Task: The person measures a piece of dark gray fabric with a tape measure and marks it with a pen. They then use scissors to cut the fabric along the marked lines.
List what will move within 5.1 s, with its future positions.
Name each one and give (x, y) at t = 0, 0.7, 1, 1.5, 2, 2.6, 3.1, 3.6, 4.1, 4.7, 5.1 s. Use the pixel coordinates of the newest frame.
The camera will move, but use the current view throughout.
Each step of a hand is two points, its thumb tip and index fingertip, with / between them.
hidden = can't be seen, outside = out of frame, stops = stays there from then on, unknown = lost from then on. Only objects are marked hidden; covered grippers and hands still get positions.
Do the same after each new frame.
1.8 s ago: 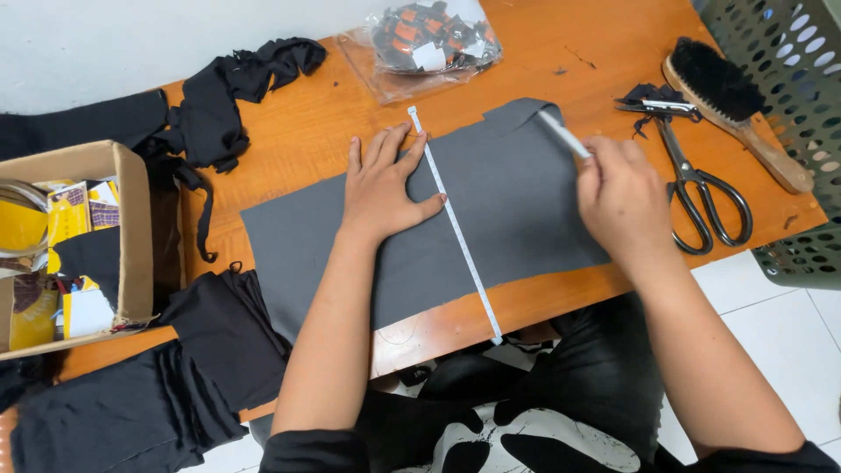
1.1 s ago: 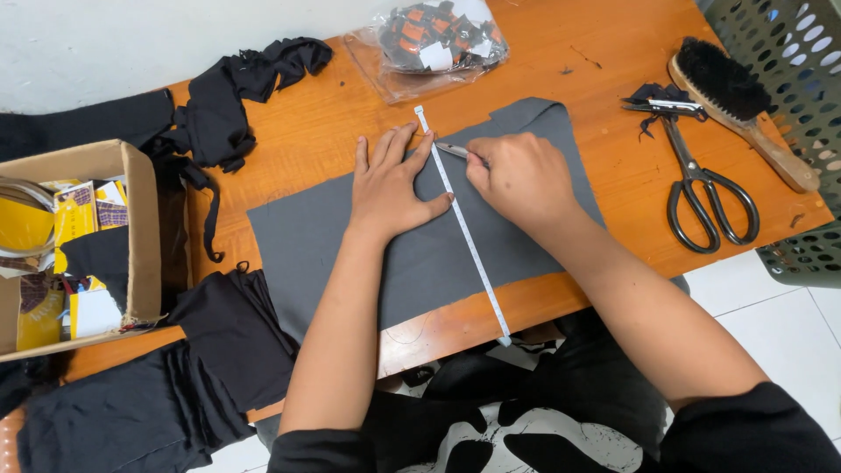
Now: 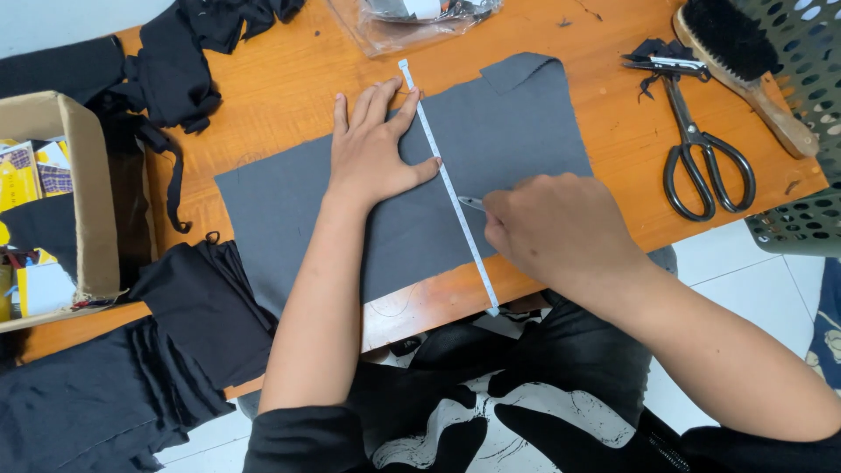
dark gray fabric piece: (414, 185) (414, 185) (414, 185) (414, 185) (414, 185) (414, 185) (414, 185) (414, 185) (440, 205) stops
white measuring strip: (448, 187) (448, 187) (443, 210) hidden hidden hidden hidden hidden hidden hidden hidden
silver pen: (488, 208) (535, 270) (602, 151) (601, 139) (626, 144) (650, 116) stops
large black-handled scissors: (694, 143) (694, 143) (694, 143) (694, 143) (694, 143) (694, 143) (694, 143) (694, 143) (694, 143) (697, 146) (753, 158)
left hand: (439, 162)/(417, 90) (438, 161)/(419, 90) (408, 149)/(401, 124) (398, 125)/(398, 102) (398, 126)/(392, 111) (510, 309)/(489, 319) (513, 314)/(495, 308) (468, 320)/(456, 293) (427, 348)/(388, 294) (506, 378)/(524, 384) (551, 368)/(551, 362)
right hand: (503, 206)/(530, 236) (559, 282)/(538, 254) (579, 201)/(578, 175) (569, 191)/(576, 163) (592, 189)/(599, 148) (606, 189)/(610, 150) (604, 186)/(610, 144) (581, 204)/(592, 151) (665, 234)/(657, 198) (712, 198)/(721, 144) (764, 221)/(753, 150)

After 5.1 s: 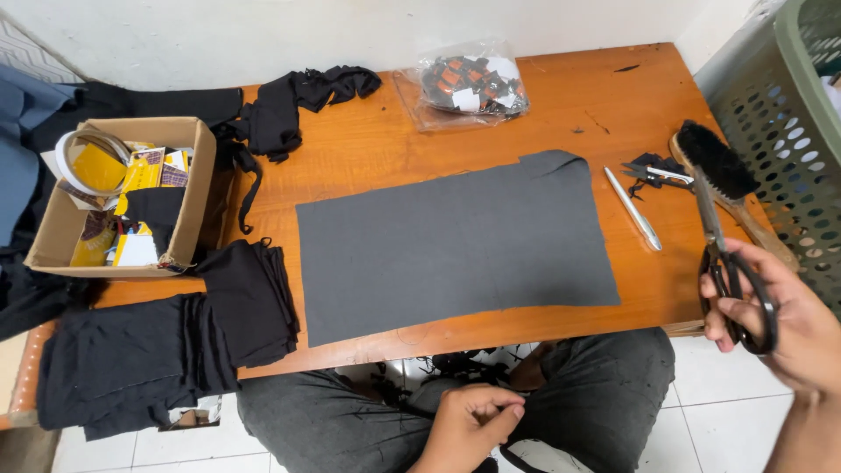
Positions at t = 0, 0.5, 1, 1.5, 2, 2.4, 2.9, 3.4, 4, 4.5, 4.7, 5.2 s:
dark gray fabric piece: (455, 247) (459, 245) (461, 263) (463, 267) (462, 265) stops
large black-handled scissors: (721, 259) (562, 394) (552, 403) (549, 408) (548, 410) (545, 405) (544, 405) (543, 403) (543, 400) stops
left hand: (520, 407)/(522, 402) (505, 343)/(499, 310) (498, 338)/(504, 332) (510, 362)/(512, 359) (500, 338)/(514, 352) stops
right hand: (722, 310)/(716, 250) (596, 420)/(532, 391) (570, 428)/(527, 401) (546, 419)/(524, 399) (546, 423)/(523, 406) (545, 421)/(522, 406) (544, 420)/(521, 406) (542, 419)/(521, 408) (541, 413)/(522, 410) stops

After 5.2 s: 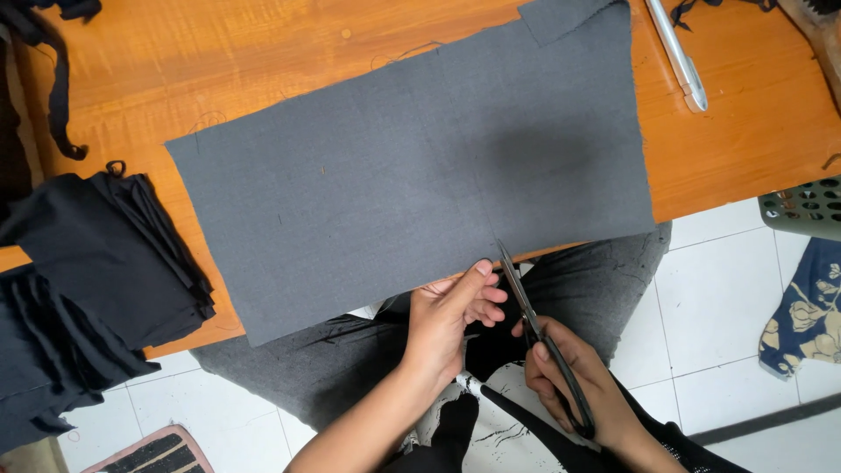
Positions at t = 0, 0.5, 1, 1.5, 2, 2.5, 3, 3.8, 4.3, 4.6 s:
large black-handled scissors: (539, 332) (536, 328) (536, 329) (534, 323) (529, 318) (531, 326) (533, 322) (529, 315) stops
right hand: (533, 342)/(511, 338) (528, 339)/(507, 332) (529, 342)/(508, 336) (530, 332)/(507, 333) (522, 327)/(499, 324) (524, 336)/(507, 333) (526, 328)/(503, 332) (521, 325)/(497, 325) (521, 326)/(498, 325) (523, 320)/(493, 320)

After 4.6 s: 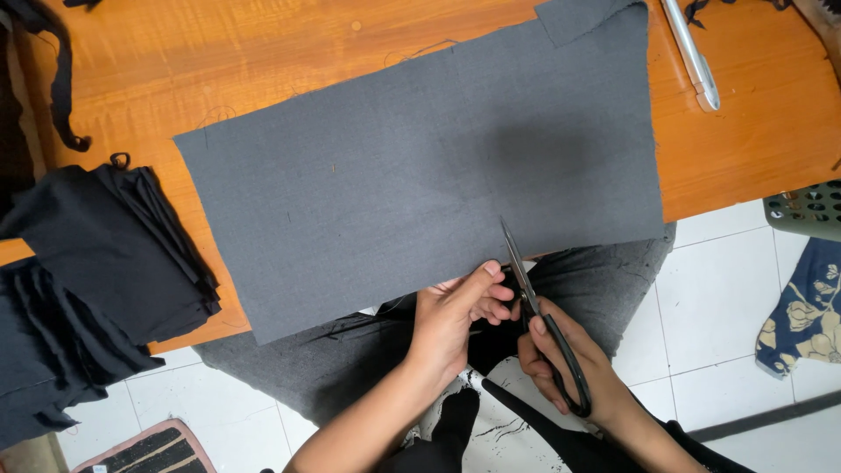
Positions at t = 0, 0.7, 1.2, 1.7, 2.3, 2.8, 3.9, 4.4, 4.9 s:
dark gray fabric piece: (427, 163) (428, 163) (427, 163) (427, 164) (430, 168) (429, 169) (436, 182) stops
left hand: (495, 264)/(507, 279) (496, 264)/(506, 280) (496, 265)/(506, 285) (495, 265)/(506, 282) (490, 271)/(505, 278) (489, 271)/(504, 278) (493, 274)/(507, 297) stops
right hand: (531, 319)/(501, 319) (525, 317)/(499, 318) (524, 310)/(496, 307) (522, 315)/(495, 309) (531, 320)/(494, 310) (521, 311)/(493, 315) (529, 324)/(491, 313) (523, 318)/(485, 308) (524, 322)/(485, 306)

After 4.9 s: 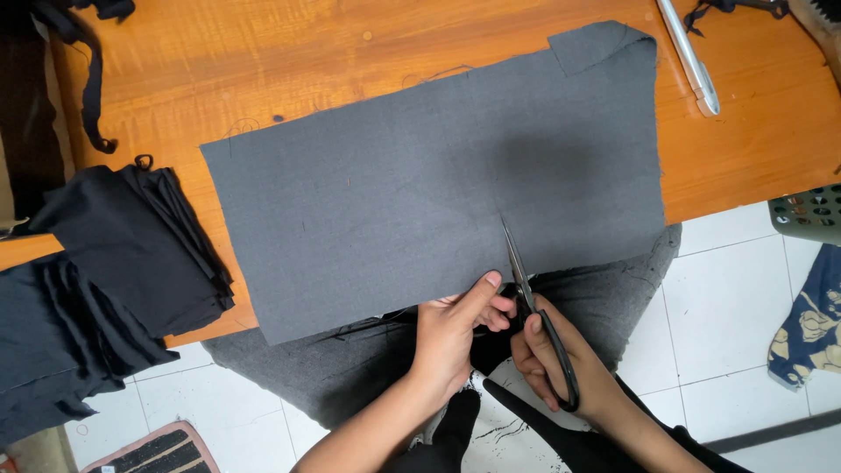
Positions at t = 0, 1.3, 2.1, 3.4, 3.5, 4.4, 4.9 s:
dark gray fabric piece: (443, 185) (443, 189) (444, 190) (443, 198) stops
left hand: (496, 278)/(508, 301) (494, 285)/(504, 311) (492, 288)/(503, 313) (492, 296)/(500, 313) (493, 297)/(500, 316) (493, 301)/(499, 322) (493, 307)/(499, 324)
right hand: (527, 319)/(489, 304) (525, 319)/(494, 319) (526, 314)/(489, 314) (524, 310)/(488, 317) (523, 310)/(485, 316) (522, 307)/(486, 315) (522, 307)/(493, 330)

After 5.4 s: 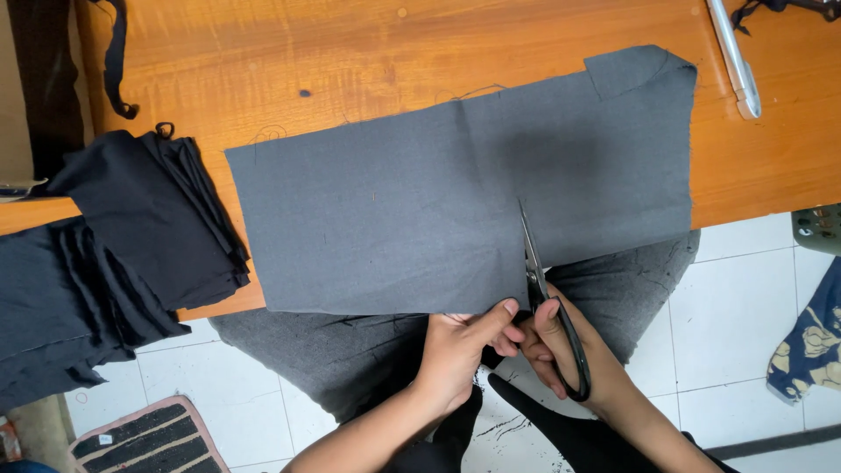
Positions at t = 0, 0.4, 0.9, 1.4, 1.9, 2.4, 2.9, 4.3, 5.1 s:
left hand: (512, 304)/(518, 322) (512, 307)/(517, 327) (511, 310)/(515, 333) (508, 313)/(513, 330) (508, 315)/(511, 340) (506, 319)/(510, 340) (507, 323)/(511, 345) (466, 278)/(442, 253) (518, 237)/(498, 164)
right hand: (544, 302)/(505, 314) (545, 302)/(511, 319) (545, 302)/(498, 292) (543, 301)/(521, 330) (543, 300)/(522, 332) (541, 298)/(514, 318) (540, 297)/(534, 335) (550, 271)/(553, 344) (556, 296)/(518, 315)

